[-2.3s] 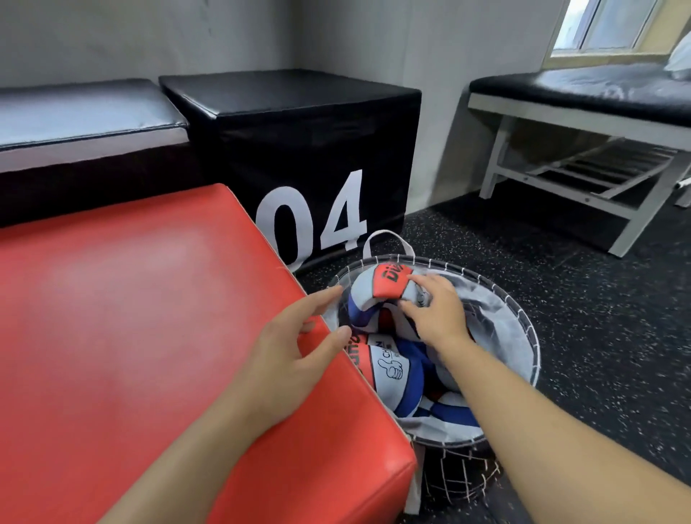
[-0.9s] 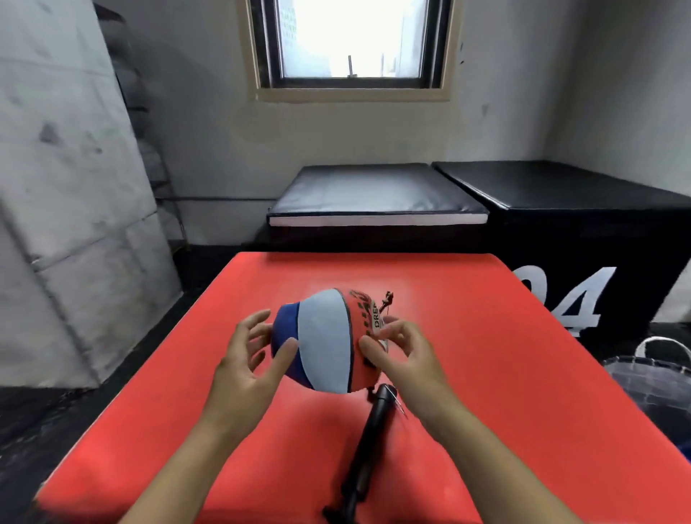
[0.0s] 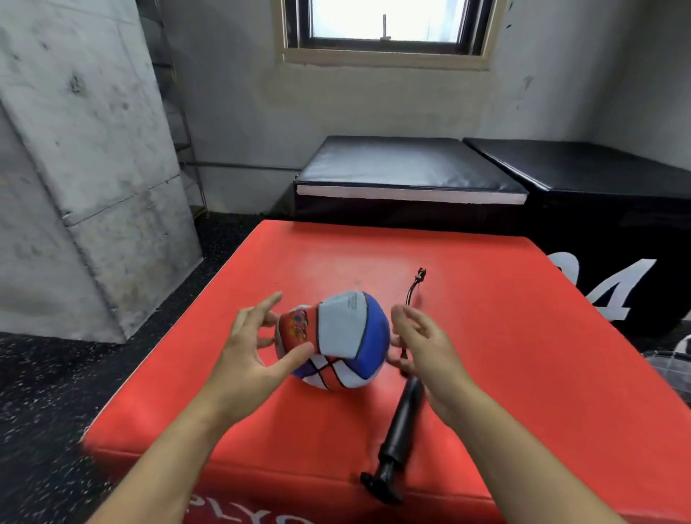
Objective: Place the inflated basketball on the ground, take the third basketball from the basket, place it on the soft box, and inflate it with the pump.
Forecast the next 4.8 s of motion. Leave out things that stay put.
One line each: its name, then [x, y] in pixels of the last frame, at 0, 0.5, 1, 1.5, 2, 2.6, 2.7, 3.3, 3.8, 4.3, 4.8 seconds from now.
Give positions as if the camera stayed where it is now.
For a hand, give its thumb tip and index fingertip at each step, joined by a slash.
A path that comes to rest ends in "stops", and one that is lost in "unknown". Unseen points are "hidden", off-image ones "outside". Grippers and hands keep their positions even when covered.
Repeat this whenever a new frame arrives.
red, white and blue basketball: [333, 339] [320, 335] [319, 329] [343, 336] [361, 335] [343, 337] [346, 339] [334, 339] [344, 336] [336, 331] [314, 326]
left hand: [309, 351]/[285, 289] [317, 361]/[301, 304] [318, 355]/[297, 316] [339, 354]/[301, 287] [318, 335]/[319, 306] [320, 354]/[315, 309] [319, 360]/[319, 311] [333, 364]/[314, 306] [331, 353]/[314, 330] [326, 367]/[309, 300] [323, 342]/[301, 281]
right hand: [390, 308]/[388, 304] [366, 360]/[374, 323] [391, 350]/[398, 321] [405, 330]/[404, 313] [411, 320]/[403, 324] [375, 365]/[366, 349] [378, 347]/[387, 316] [374, 353]/[385, 303] [361, 353]/[375, 312] [364, 379]/[362, 351] [419, 354]/[414, 337]

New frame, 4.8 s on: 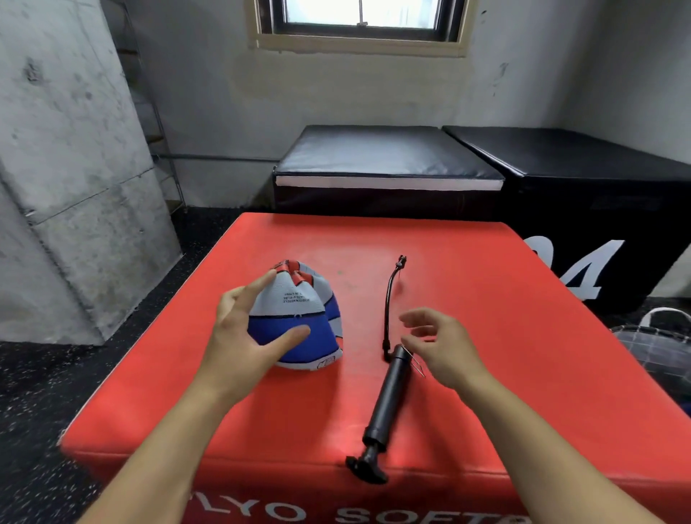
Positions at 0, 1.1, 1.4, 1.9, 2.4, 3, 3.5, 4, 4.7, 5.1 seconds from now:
red, white and blue basketball: [295, 317] [306, 316] [295, 315] [290, 320] [301, 311] [305, 311] [309, 315] [305, 318] [298, 311] [299, 314]
black hand pump with hose: [389, 395] [497, 360] [532, 349] [533, 348] [486, 352] [485, 356] [482, 364] [481, 364] [449, 366] [442, 367]
left hand: [304, 331]/[279, 271] [318, 342]/[297, 273] [299, 334]/[280, 272] [298, 341]/[282, 279] [322, 326]/[301, 269] [326, 324]/[305, 268] [320, 328]/[312, 275] [310, 307]/[311, 284] [315, 333]/[289, 269] [309, 323]/[305, 283]
right hand: [401, 339]/[395, 323] [403, 358]/[388, 346] [423, 336]/[426, 338] [350, 337]/[345, 320] [364, 300]/[361, 289] [350, 303]/[347, 294] [342, 305]/[340, 297] [331, 314]/[326, 305] [339, 296]/[334, 288] [322, 304]/[320, 296]

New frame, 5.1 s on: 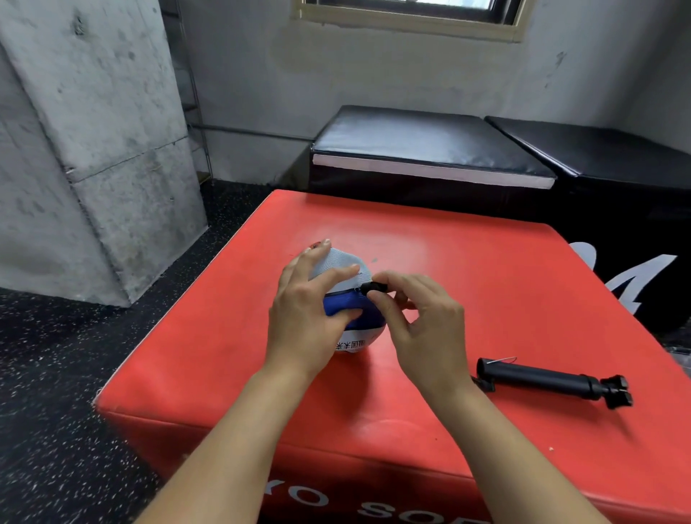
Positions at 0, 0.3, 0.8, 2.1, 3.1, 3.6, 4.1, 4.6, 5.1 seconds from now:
red, white and blue basketball: [344, 299] [336, 299] [336, 297] [332, 297] [358, 297] [378, 291] [418, 325] [405, 313] [383, 293]
black hand pump with hose: [537, 378] [531, 379] [521, 383] [520, 383] [572, 373] [606, 378] [618, 373] [618, 373] [591, 366]
left hand: [353, 309]/[354, 267] [355, 308]/[353, 272] [342, 303]/[334, 254] [341, 305]/[334, 270] [368, 344]/[335, 249] [400, 358]/[365, 298] [420, 361]/[411, 263] [403, 325]/[396, 266] [380, 318]/[363, 269]
right hand: [375, 292]/[373, 282] [371, 288]/[366, 281] [382, 287]/[380, 279] [369, 298]/[370, 290] [417, 303]/[412, 294] [439, 335]/[437, 314] [466, 363]/[457, 351] [463, 354]/[451, 335] [589, 409]/[601, 376]

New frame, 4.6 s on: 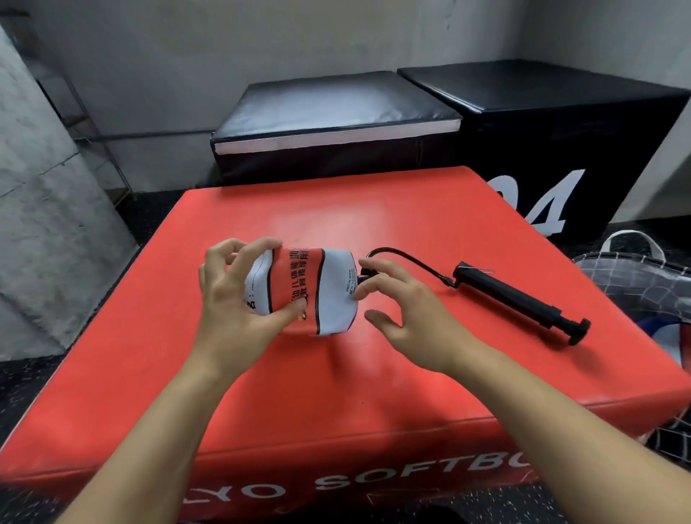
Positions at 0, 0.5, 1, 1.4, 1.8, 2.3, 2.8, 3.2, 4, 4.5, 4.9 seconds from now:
red, white and blue basketball: [302, 291] [286, 275] [272, 287] [268, 293] stops
black hand pump with hose: [505, 295] [497, 293] [501, 298] [547, 313] [525, 305] [532, 281] [529, 288] [556, 290] [535, 337] [492, 329] [508, 348]
left hand: [303, 303]/[279, 245] [288, 301]/[256, 255] [353, 314]/[320, 260] [536, 350]/[536, 287] [507, 312]/[501, 272] [539, 282]/[541, 253] [539, 286]/[541, 253] [559, 291]/[570, 251] [510, 332]/[530, 302] [477, 328]/[490, 289] [505, 348]/[528, 297]
right hand: [371, 315]/[354, 299] [503, 333]/[511, 300] [509, 322]/[515, 298] [538, 311]/[560, 291] [505, 313]/[528, 270] outside [583, 232]/[596, 203] [588, 257]/[589, 237] outside [535, 268]/[527, 250] [555, 297]/[564, 280]

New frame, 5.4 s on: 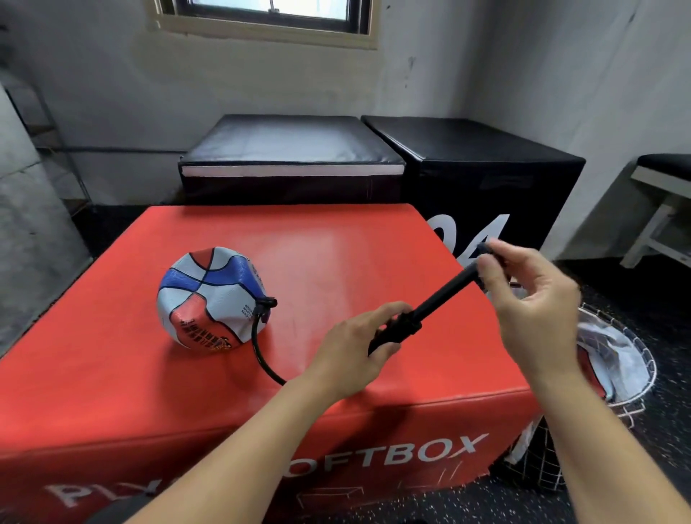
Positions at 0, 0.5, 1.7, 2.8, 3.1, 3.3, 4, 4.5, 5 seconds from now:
black hand pump with hose: [381, 340] [367, 330] [369, 332] [366, 332] [368, 334] [375, 337] [371, 333] [373, 336] [381, 344]
left hand: [392, 344]/[409, 308] [372, 334]/[383, 294] [371, 337]/[385, 298] [373, 338]/[383, 298] [376, 337]/[387, 297] [385, 343]/[399, 302] [378, 340]/[391, 298] [380, 340]/[395, 299] [395, 343]/[412, 307]
right hand: [485, 258]/[487, 244] [385, 300]/[388, 280] [393, 298]/[394, 285] [402, 288]/[404, 267] [396, 308]/[395, 284] [415, 307]/[417, 282] [422, 276]/[425, 253] [407, 308]/[406, 286] [513, 264]/[520, 243]

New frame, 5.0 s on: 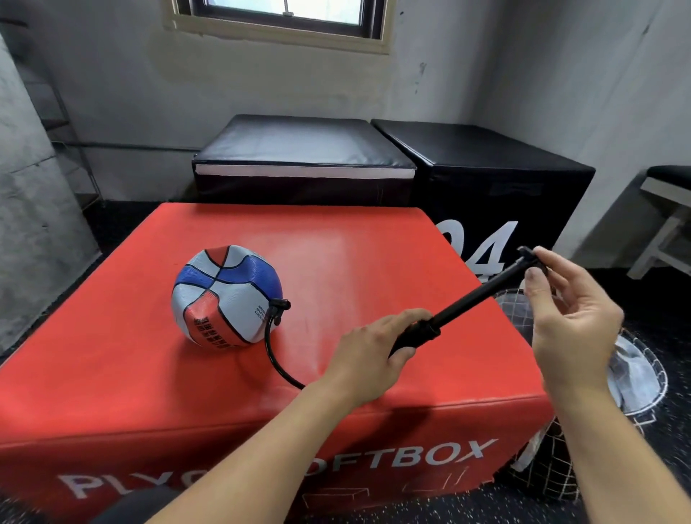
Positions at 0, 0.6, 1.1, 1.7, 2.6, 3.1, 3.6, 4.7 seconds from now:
black hand pump with hose: [397, 346] [382, 332] [398, 345] [384, 335] [404, 351] [382, 340] [398, 347] [382, 338]
left hand: [410, 345]/[428, 310] [387, 338]/[399, 295] [412, 346]/[428, 309] [393, 342]/[406, 299] [415, 351]/[435, 314] [389, 344]/[405, 304] [404, 352]/[424, 311] [385, 342]/[402, 299]
right hand: [534, 270]/[540, 250] [410, 301]/[412, 282] [505, 285]/[510, 264] [440, 278]/[443, 260] [545, 277]/[552, 259] [434, 289]/[436, 270] [450, 315]/[458, 297] [410, 312]/[413, 289]

